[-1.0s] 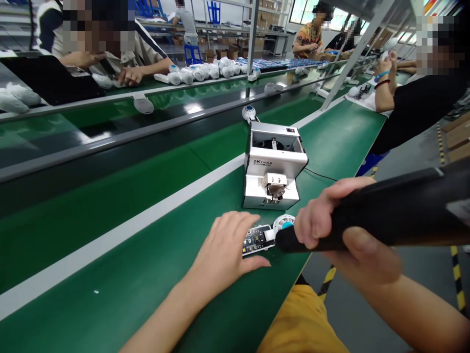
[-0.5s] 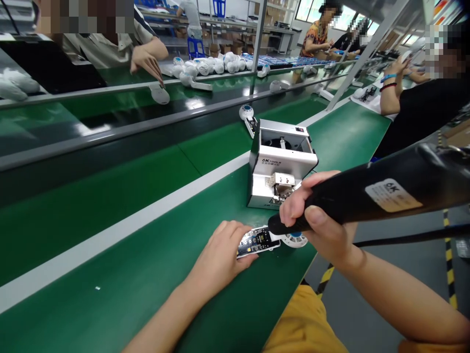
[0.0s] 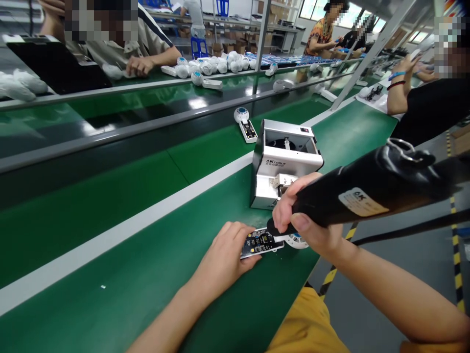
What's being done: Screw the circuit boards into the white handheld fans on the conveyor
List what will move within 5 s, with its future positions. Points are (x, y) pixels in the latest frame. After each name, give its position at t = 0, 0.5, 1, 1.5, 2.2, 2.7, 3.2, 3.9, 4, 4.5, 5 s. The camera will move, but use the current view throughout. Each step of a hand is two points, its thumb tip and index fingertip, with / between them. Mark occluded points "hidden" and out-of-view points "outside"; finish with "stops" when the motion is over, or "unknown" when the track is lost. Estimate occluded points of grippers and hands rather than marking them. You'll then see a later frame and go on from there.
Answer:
black electric screwdriver: (356, 191) (440, 153) (431, 156) (468, 160) (431, 149) (407, 235) (381, 255) (423, 156) (421, 161) (348, 198) (303, 188)
white handheld fan with circuit board: (267, 241) (270, 239) (268, 239) (268, 238) (270, 238) (269, 238) (268, 240) (281, 235) (281, 235) (277, 241) (276, 242)
right hand: (284, 218)/(289, 193) (354, 163)/(370, 145) (339, 166)/(356, 149) (385, 168)/(398, 150) (333, 172)/(337, 156) (342, 248)/(328, 226) (304, 267)/(318, 235) (340, 167)/(350, 151) (337, 179)/(346, 159) (275, 220)/(282, 191) (250, 222)/(260, 200)

